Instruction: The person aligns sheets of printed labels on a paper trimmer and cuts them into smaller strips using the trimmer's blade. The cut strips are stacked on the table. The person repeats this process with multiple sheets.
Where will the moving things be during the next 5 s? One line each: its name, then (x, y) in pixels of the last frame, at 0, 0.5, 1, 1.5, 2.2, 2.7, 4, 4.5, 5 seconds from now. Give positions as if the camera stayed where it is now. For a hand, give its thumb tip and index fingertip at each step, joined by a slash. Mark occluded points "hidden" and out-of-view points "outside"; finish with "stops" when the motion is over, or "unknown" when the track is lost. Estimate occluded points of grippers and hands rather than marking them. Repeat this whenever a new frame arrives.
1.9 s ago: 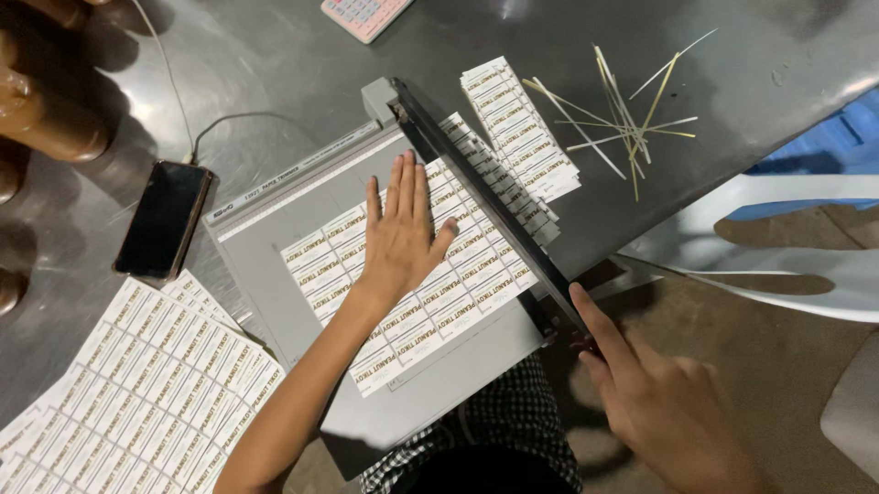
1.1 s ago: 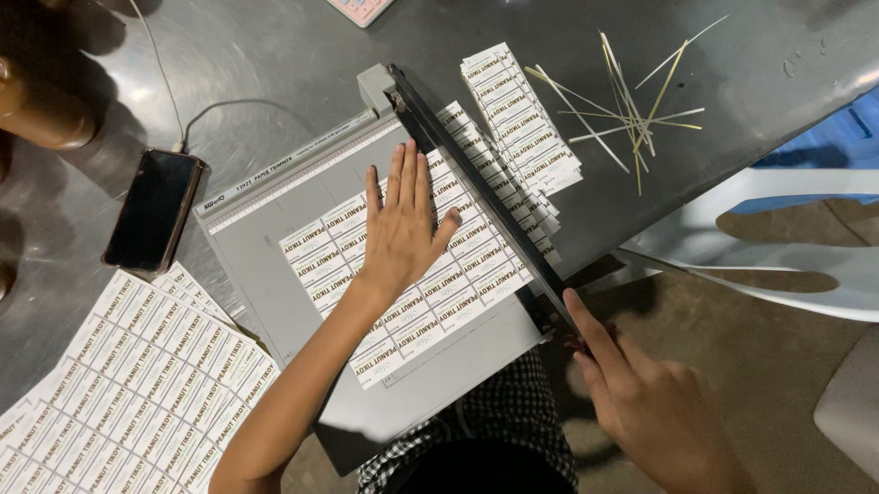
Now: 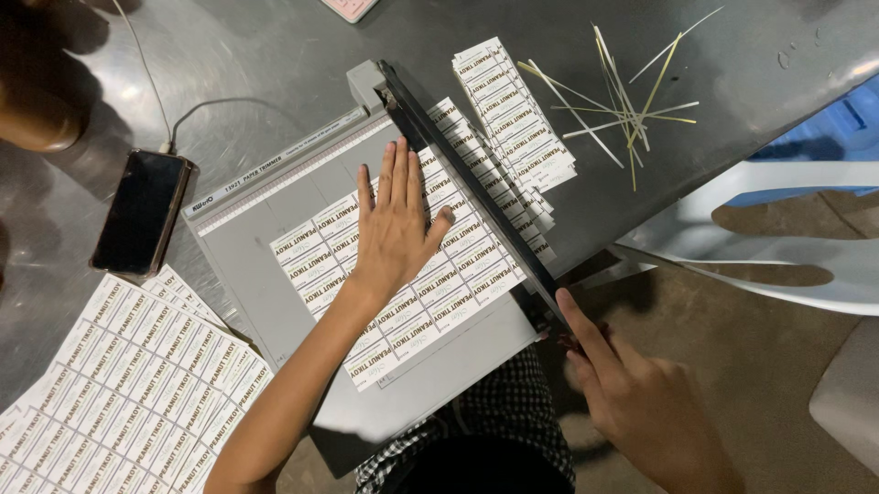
printed label sheet: (408, 262) (409, 261) (407, 262) (408, 260) (399, 264) (398, 264) (437, 258) stops
left hand: (445, 209)/(407, 151) (446, 208)/(406, 152) (447, 205)/(407, 152) (446, 205)/(407, 150) (449, 205)/(410, 148) (448, 199)/(404, 144) (448, 226)/(415, 169) stops
right hand: (569, 369)/(567, 296) (567, 371)/(565, 289) (571, 369)/(564, 288) (568, 360)/(563, 283) (555, 349)/(556, 297) (591, 351)/(581, 271) (569, 355)/(559, 283) stops

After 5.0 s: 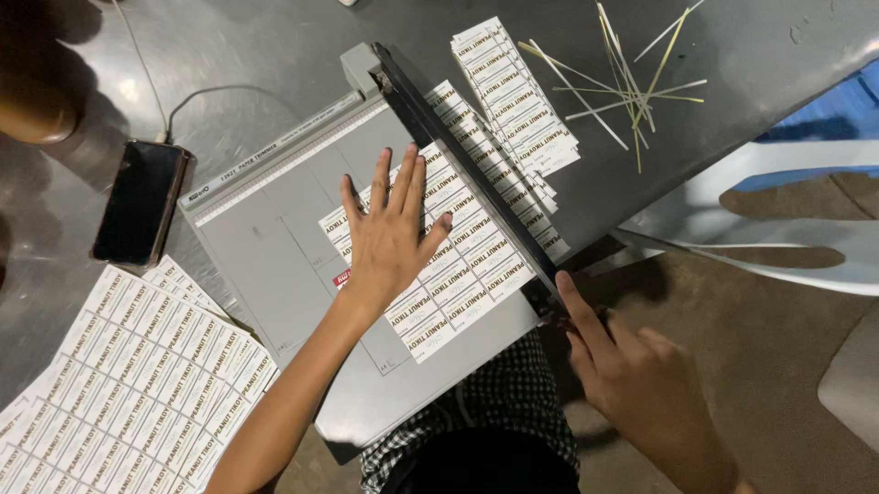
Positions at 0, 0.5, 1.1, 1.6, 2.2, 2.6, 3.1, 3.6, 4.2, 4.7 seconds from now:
black trimmer blade arm with red handle: (497, 206) (496, 204) (491, 209) (511, 207) (518, 206) (510, 205) (508, 205) (505, 206) stops
printed label sheet: (437, 246) (433, 246) (423, 250) (427, 249) (457, 230) stops
left hand: (449, 214)/(415, 157) (448, 215)/(416, 158) (448, 215)/(415, 158) (449, 212)/(418, 158) (462, 203)/(428, 145) (455, 205)/(417, 150) stops
right hand: (570, 345)/(560, 276) (568, 343)/(561, 277) (555, 334)/(555, 283) (585, 343)/(586, 255) (587, 337)/(581, 248) (579, 337)/(562, 253) (576, 337)/(561, 261) stops

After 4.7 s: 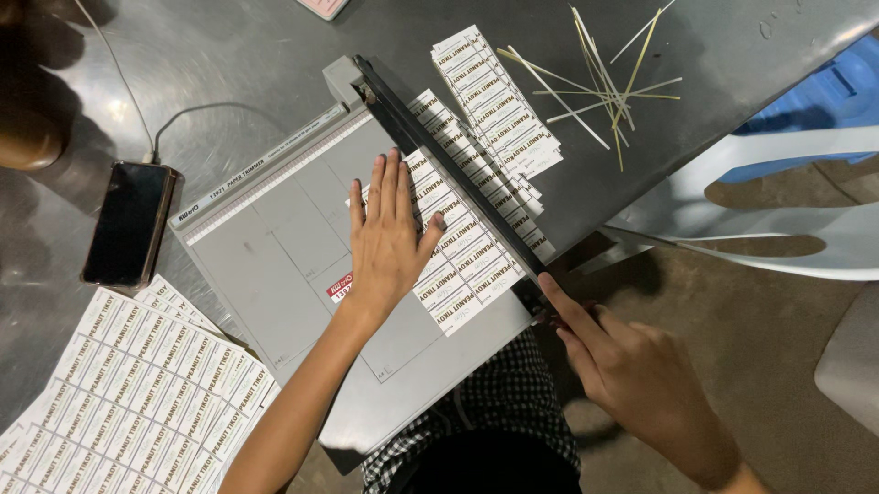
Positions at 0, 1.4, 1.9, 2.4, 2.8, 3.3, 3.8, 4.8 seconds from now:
printed label sheet: (446, 235) (460, 236) (482, 223) (480, 224) (478, 225) (477, 224) (475, 226) (466, 233)
left hand: (438, 213)/(397, 162) (419, 233)/(386, 184) (448, 213)/(420, 162) unknown
right hand: (561, 341)/(547, 274) (566, 345)/(564, 253) (570, 344)/(558, 261) (565, 342)/(552, 268) (564, 338)/(552, 266) (565, 345)/(552, 269) (562, 341)/(550, 273) (584, 349)/(581, 272)

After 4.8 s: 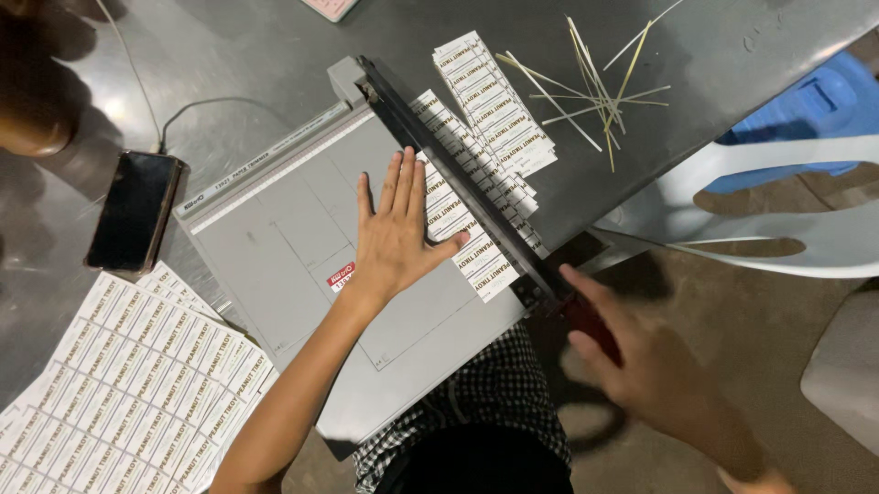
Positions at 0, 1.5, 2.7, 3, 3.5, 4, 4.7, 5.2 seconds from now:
black trimmer blade arm with red handle: (488, 217) (520, 216) stops
printed label sheet: (460, 229) (495, 195) (491, 168) (493, 173) (494, 170) hidden hidden hidden
stack of label strips: (493, 106) (478, 83) (514, 92) (479, 113) (489, 136) (523, 180) (561, 209) (566, 276)
left hand: (467, 238)/(411, 162) (463, 174)/(431, 115) (490, 205)/(467, 200) (491, 209)/(471, 191) (496, 214)/(479, 184) (507, 234)/(497, 200) (551, 275)/(550, 251) (540, 333)/(520, 286)
right hand: (571, 339)/(569, 265) (479, 119)/(501, 73) (508, 95)/(535, 73) (472, 118)/(503, 92) (494, 137)/(499, 123) (567, 221)/(576, 220) (585, 243)/(583, 237) (589, 295)/(572, 285)

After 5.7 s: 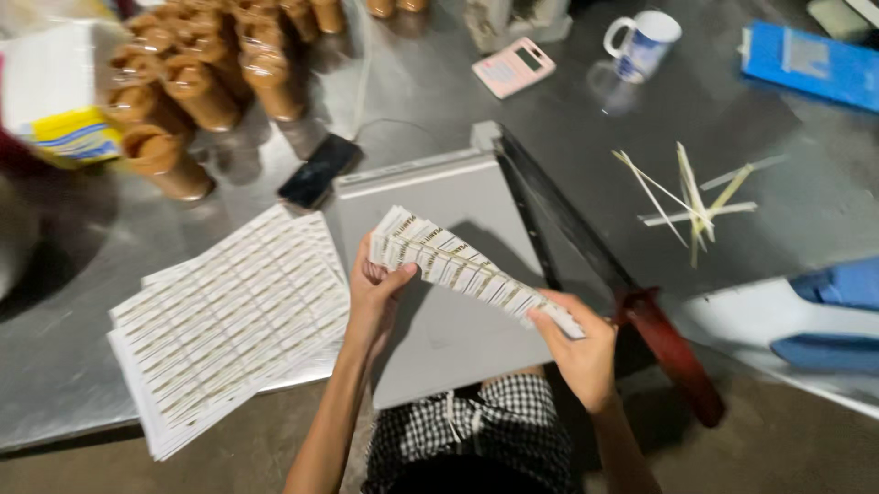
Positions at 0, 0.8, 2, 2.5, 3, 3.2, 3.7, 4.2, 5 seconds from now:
black trimmer blade arm with red handle: (604, 268) (604, 268) (604, 268) (604, 268) (595, 255) (588, 242) (599, 250) (557, 250) (545, 251)
stack of label strips: (474, 270) (424, 257) (375, 213) stops
single label strip: hidden hidden hidden hidden hidden hidden (455, 226) (472, 217) (467, 218)
left hand: (414, 268)/(396, 230) (381, 250)/(378, 244) (348, 218)/(326, 203) (405, 236)/(387, 188) (401, 229)/(386, 191) (399, 226)/(382, 190) (468, 248)/(449, 210) (504, 233)/(496, 199) (499, 234)/(499, 202)
right hand: (534, 319)/(538, 299) (478, 278)/(480, 260) (470, 303)/(470, 274) (585, 362)/(593, 324) (627, 367)/(646, 301) (614, 359)/(629, 288) (630, 356)/(650, 296) (587, 369)/(593, 311) (571, 376)/(578, 323)

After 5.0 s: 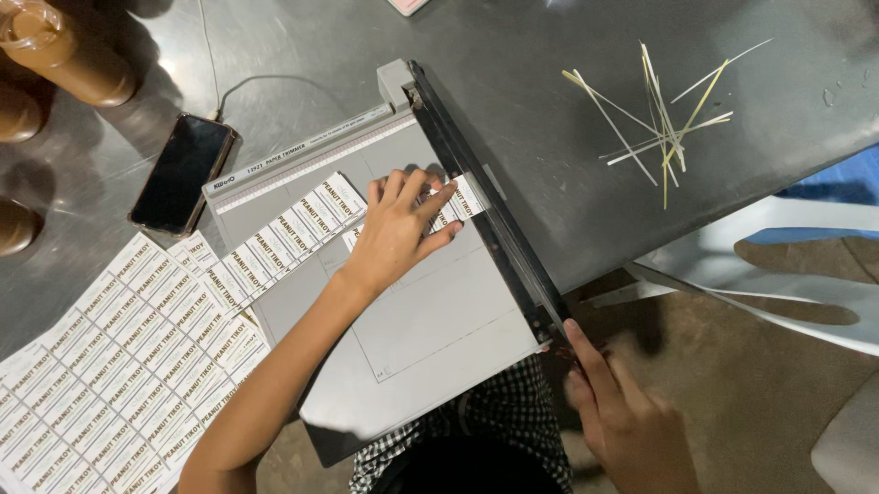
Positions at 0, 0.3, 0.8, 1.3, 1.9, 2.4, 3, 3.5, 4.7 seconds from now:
black trimmer blade arm with red handle: (519, 247) (518, 248) (511, 248) (531, 252) (524, 250) (521, 253) (540, 263) stops
single label strip: (416, 220) (416, 220) (414, 222) (422, 219) (430, 210) stops
right hand: (572, 382)/(570, 322) (571, 380)/(570, 329) (560, 372)/(563, 325) (583, 385)/(593, 322) (580, 380)/(579, 326) (580, 381)/(574, 327) (512, 178)/(514, 146) (564, 306)/(574, 241) (631, 344)/(618, 295)

